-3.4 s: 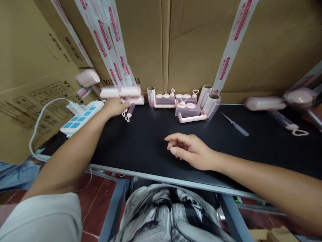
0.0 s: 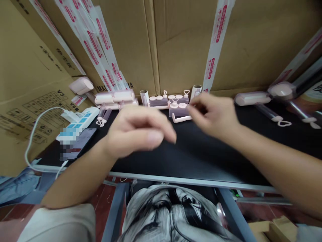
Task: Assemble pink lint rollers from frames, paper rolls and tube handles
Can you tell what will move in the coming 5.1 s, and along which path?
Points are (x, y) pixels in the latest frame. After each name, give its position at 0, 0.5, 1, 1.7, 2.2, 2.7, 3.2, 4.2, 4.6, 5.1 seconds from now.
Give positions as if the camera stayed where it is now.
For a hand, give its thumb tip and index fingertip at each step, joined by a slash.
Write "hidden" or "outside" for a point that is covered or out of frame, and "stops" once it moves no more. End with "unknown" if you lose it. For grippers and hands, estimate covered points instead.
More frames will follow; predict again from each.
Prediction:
translucent purple tube handle: (203, 108) (204, 107) (211, 100) (183, 115) (183, 119) (181, 128) (180, 127) (179, 129) (180, 127) (178, 126)
pink heart-loop handle cap: hidden hidden (162, 96) (157, 117) (159, 118) (159, 122) (159, 121) (162, 124) (161, 121) (165, 126)
left hand: (166, 134)/(167, 135) (176, 100)/(177, 95) (165, 101)/(160, 103) (163, 119)/(155, 120) (165, 120)/(166, 116) (171, 132)/(165, 123) (173, 132)/(163, 121) (176, 133)/(162, 123) (177, 129)/(163, 120) (171, 133)/(172, 123)
right hand: (188, 108)/(189, 110) (207, 100)/(203, 96) (220, 91)/(224, 93) (200, 112)/(204, 112) (192, 125)/(187, 116) (185, 133)/(182, 127) (185, 134)/(183, 130) (184, 136)/(183, 132) (183, 133)/(182, 130) (184, 128)/(186, 133)

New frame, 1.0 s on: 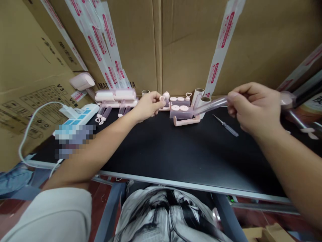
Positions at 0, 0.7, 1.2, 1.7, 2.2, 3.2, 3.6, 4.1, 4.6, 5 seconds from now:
translucent purple tube handle: (214, 105) (184, 118) (184, 122) (182, 131) (180, 130) (179, 132) (180, 130) (178, 129) (178, 125) (173, 121)
pink heart-loop handle cap: (165, 97) (159, 119) (160, 119) (160, 124) (161, 123) (163, 126) (163, 123) (165, 128) (162, 126) (159, 123)
left hand: (167, 103)/(162, 104) (165, 121)/(157, 122) (167, 123)/(168, 118) (172, 135)/(167, 125) (174, 134)/(164, 123) (177, 136)/(164, 125) (178, 132)/(165, 122) (171, 136)/(173, 125) (164, 124)/(161, 127) (162, 117)/(159, 126)
right hand: (223, 97)/(226, 99) (203, 116)/(207, 116) (194, 129)/(189, 119) (186, 136)/(183, 130) (185, 137)/(184, 133) (185, 139)/(183, 135) (184, 136)/(183, 133) (185, 132)/(187, 136) (188, 128)/(183, 121) (192, 119)/(189, 119)

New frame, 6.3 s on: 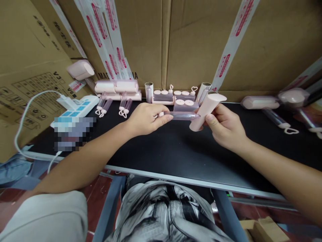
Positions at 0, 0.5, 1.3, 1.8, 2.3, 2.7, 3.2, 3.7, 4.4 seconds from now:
translucent purple tube handle: (181, 116) (180, 117) (181, 122) (172, 124) stops
pink heart-loop handle cap: (160, 114) (161, 114) hidden hidden hidden (154, 120) hidden hidden hidden
pink roller frame: (204, 112) (202, 116) (200, 118) (195, 117) (196, 125) (198, 127) stops
white paper roll: (207, 102) (207, 102) (207, 102) (207, 102) (207, 102) (209, 102) (217, 98) (201, 108) (179, 100)
round pink end plug: (180, 102) (180, 102) (180, 102) (180, 102) (180, 102) (181, 101) (191, 99) (183, 106) (170, 86)
left hand: (172, 117)/(168, 115) (173, 116)/(167, 118) (176, 121)/(168, 124) (166, 121)/(160, 124) (167, 119)/(162, 120) (182, 104)/(181, 101) (190, 107)/(188, 95) (186, 116)/(182, 100) (177, 95)/(172, 83)
right hand: (205, 115)/(199, 112) (204, 117)/(198, 115) (201, 116)/(197, 118) (195, 119)/(192, 120) (193, 119)/(194, 123) (211, 102)/(211, 97) (227, 91)/(231, 88) (211, 103)/(207, 106) (196, 104)/(191, 108)

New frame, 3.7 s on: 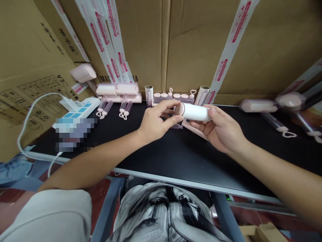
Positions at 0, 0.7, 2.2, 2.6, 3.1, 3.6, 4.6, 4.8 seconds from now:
pink roller frame: (195, 130) (195, 130) (195, 130) (195, 130) (195, 130) (198, 134) (181, 127) (183, 127)
white paper roll: (195, 112) (175, 105) (166, 115) (165, 117) (165, 111) (158, 107) (163, 113) (165, 114)
round pink end plug: (180, 110) (168, 91) hidden hidden hidden hidden hidden hidden
round pink end plug: hidden hidden (183, 121) (176, 131) hidden hidden hidden hidden
left hand: (184, 119)/(180, 103) (175, 99)/(171, 87) (173, 98)/(175, 106) (187, 114)/(182, 100) (174, 103)/(172, 93) (168, 98)/(166, 90) (178, 106)/(173, 93) (178, 109)/(174, 94)
right hand: (207, 107)/(204, 110) (193, 108)/(189, 111) (176, 129)/(177, 98) (174, 134)/(172, 105) (172, 129)/(175, 95) (184, 124)/(186, 125) (183, 110)/(192, 109) (184, 109)/(193, 108)

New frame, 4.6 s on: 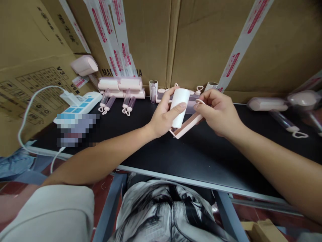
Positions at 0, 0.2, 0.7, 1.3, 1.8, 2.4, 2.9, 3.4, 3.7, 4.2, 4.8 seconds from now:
translucent purple tube handle: (174, 132) (174, 132) (174, 132) (174, 132) (174, 132) (174, 132) (174, 132) (174, 132) (174, 132) (172, 130) (176, 123)
pink roller frame: (188, 124) (190, 125) (192, 125) (194, 127) (193, 128) (187, 109) (188, 111) (190, 111) (194, 104) (175, 101) (172, 102)
white paper roll: (179, 108) (180, 108) (184, 113) (186, 114) (187, 119) (176, 108) (178, 110) (180, 112) (184, 102) (164, 98) (161, 98)
left hand: (187, 102)/(180, 88) (188, 104)/(182, 89) (193, 108)/(191, 93) (197, 108)/(194, 95) (199, 116)/(196, 102) (183, 104)/(181, 90) (184, 108)/(181, 91) (188, 110)/(185, 96) (189, 110)/(184, 95) (170, 102)/(174, 98) (167, 105)/(172, 92)
right hand: (191, 106)/(201, 105) (192, 105)/(202, 104) (195, 99)/(202, 104) (206, 91)/(204, 102) (203, 93)/(202, 104) (186, 111)/(190, 93) (181, 121)/(190, 91) (185, 115)/(192, 91) (190, 111)/(194, 87) (177, 130)/(166, 127) (177, 127)/(173, 124)

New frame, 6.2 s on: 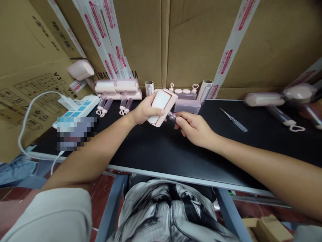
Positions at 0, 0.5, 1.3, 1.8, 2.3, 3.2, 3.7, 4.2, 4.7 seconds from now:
translucent purple tube handle: (174, 118) (174, 119) (175, 117) (176, 117) (176, 120) (185, 112) (216, 101) (224, 95) (199, 114)
pink roller frame: (167, 110) (166, 109) (167, 109) (168, 108) (170, 113) (171, 103) (198, 90) (210, 80) (185, 105)
white paper roll: (158, 106) (157, 105) (158, 106) (159, 105) (162, 109) (162, 100) (188, 87) (200, 76) (176, 102)
translucent purple roller cover: (188, 106) (188, 106) (188, 106) (188, 106) (188, 106) (188, 106) (188, 106) (188, 111) (164, 97)
left hand: (168, 114)/(169, 98) (167, 113)/(170, 100) (170, 113)/(171, 97) (171, 114)/(169, 97) (172, 118)/(171, 103) (176, 106)/(172, 92) (188, 76)/(186, 86) (181, 118)/(186, 106) (162, 107)/(160, 90)
right hand: (175, 118)/(171, 122) (176, 120)/(169, 122) (176, 116)/(170, 120) (176, 114)/(172, 121) (174, 118)/(177, 129) (190, 120)/(188, 117) (210, 110)/(207, 103) (218, 103)/(215, 95) (200, 120)/(195, 113)

